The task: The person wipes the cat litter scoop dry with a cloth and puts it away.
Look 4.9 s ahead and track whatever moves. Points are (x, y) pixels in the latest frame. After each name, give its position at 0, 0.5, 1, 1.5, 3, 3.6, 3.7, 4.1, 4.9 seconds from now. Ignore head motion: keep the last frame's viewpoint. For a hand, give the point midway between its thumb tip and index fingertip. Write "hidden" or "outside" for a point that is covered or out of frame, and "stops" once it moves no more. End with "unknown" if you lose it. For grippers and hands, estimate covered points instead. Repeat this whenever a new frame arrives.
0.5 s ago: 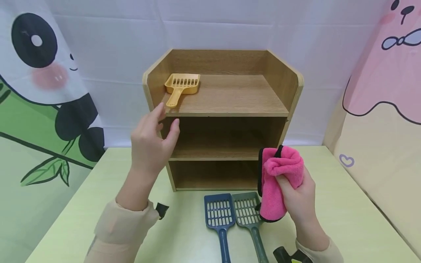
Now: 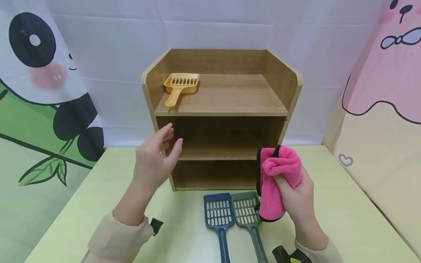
blue cat litter scoop: (220, 219) (220, 219) (220, 219) (220, 219) (220, 218) (213, 213) (213, 213) (206, 208) (207, 201)
left hand: (172, 134) (182, 157) (191, 177) (194, 194) (216, 234) (200, 222) (197, 221) (178, 205) (178, 190)

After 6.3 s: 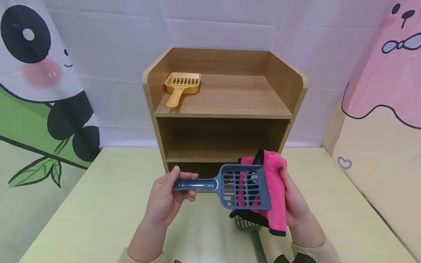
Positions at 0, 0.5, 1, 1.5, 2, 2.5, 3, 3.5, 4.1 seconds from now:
blue cat litter scoop: (230, 186) (232, 187) (231, 192) (232, 194) (231, 196) (226, 216) (235, 213) (236, 204) (238, 195)
pink cloth with black trim: (274, 188) (263, 194) (260, 196) (260, 196) (260, 191) (243, 209) (251, 203) (257, 196) (266, 189)
left hand: (178, 171) (190, 173) (206, 193) (208, 198) (206, 201) (212, 214) (217, 210) (217, 204) (216, 199)
right hand: (264, 166) (248, 176) (246, 176) (246, 174) (249, 173) (229, 200) (234, 194) (245, 183) (254, 175)

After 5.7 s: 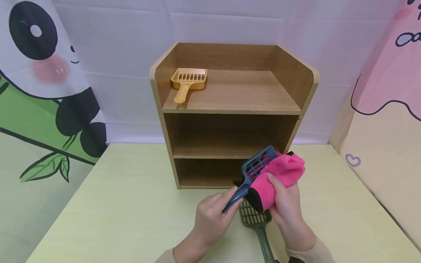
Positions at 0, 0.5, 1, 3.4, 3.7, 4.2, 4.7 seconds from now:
blue cat litter scoop: (251, 173) (251, 176) (249, 172) (245, 183) (243, 182) (243, 187) (237, 191)
pink cloth with black trim: (274, 178) (293, 169) (269, 183) (281, 182) (280, 180) (279, 180) (255, 185)
left hand: (234, 193) (230, 191) (232, 193) (220, 191) (218, 191) (219, 194) (225, 196)
right hand: (267, 166) (286, 160) (261, 170) (272, 165) (274, 161) (272, 169) (249, 181)

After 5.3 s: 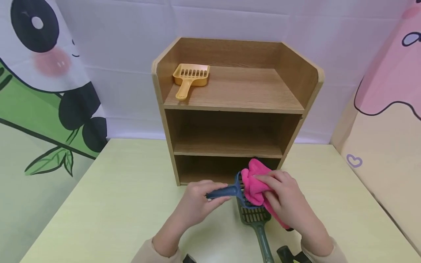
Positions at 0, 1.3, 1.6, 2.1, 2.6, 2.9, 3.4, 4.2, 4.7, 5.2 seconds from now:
pink cloth with black trim: (259, 186) (262, 186) (257, 181) (261, 186) (271, 181) (270, 185) (257, 185) (267, 181) (258, 184) (273, 183)
right hand: (252, 184) (252, 183) (247, 183) (242, 187) (258, 178) (259, 176) (244, 184) (259, 175) (248, 182) (270, 168)

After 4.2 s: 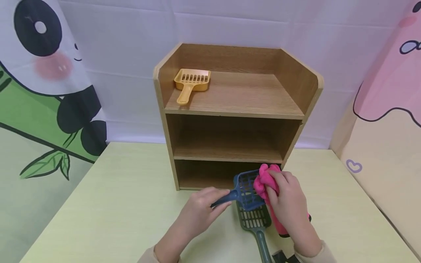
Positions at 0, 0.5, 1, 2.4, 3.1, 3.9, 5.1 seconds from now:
blue cat litter scoop: (243, 192) (241, 195) (245, 194) (248, 192) (251, 183) (257, 183) (229, 108)
pink cloth with black trim: (267, 186) (259, 189) (273, 188) (278, 183) (274, 185) (282, 182) (303, 178)
left hand: (225, 198) (229, 201) (225, 200) (224, 196) (233, 196) (237, 200) (206, 118)
right hand: (259, 179) (248, 187) (271, 173) (269, 166) (271, 168) (282, 169) (309, 166)

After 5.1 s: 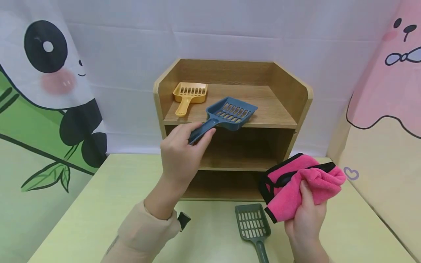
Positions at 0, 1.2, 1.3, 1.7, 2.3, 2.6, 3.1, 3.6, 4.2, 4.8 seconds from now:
blue cat litter scoop: (225, 118) (226, 107) (225, 106) (223, 101) (223, 98) stops
pink cloth with black trim: (299, 185) (297, 185) (296, 185) (293, 186) (293, 186) (297, 184) (304, 183) (309, 182) (312, 181) (314, 181)
left hand: (203, 127) (223, 134) (223, 131) (220, 124) (219, 117) (216, 122) (212, 154) (216, 179) (227, 204) (236, 235)
right hand: (304, 173) (298, 173) (298, 173) (295, 173) (295, 173) (299, 172) (307, 171) (312, 170) (314, 169) (316, 169)

